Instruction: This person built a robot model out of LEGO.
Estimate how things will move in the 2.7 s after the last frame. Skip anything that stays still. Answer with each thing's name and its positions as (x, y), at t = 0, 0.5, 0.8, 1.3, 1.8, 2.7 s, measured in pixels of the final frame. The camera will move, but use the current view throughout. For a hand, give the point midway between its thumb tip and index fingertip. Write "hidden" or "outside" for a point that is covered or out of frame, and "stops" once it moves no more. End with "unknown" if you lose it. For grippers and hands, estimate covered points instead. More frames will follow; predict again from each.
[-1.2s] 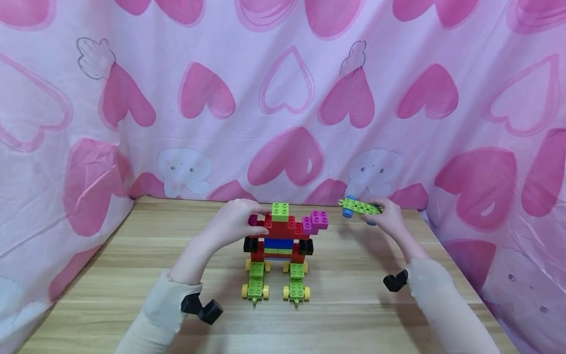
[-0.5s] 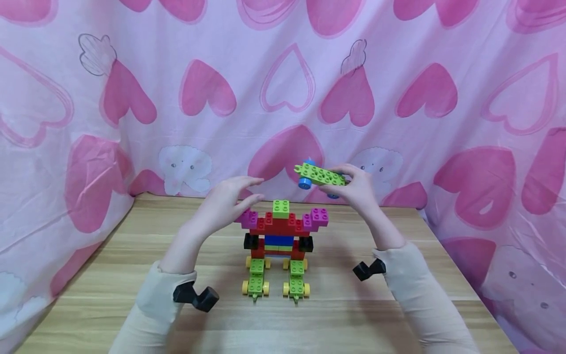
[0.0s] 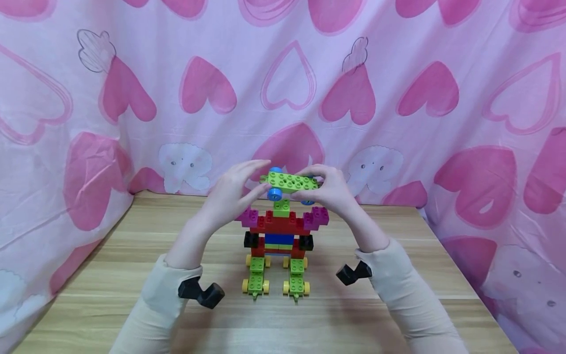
green LEGO car base with blue wheels: (293, 183) (285, 195) (283, 198) stops
left hand: (272, 175) (278, 189) (279, 195) stops
right hand: (294, 186) (287, 196) (286, 199) stops

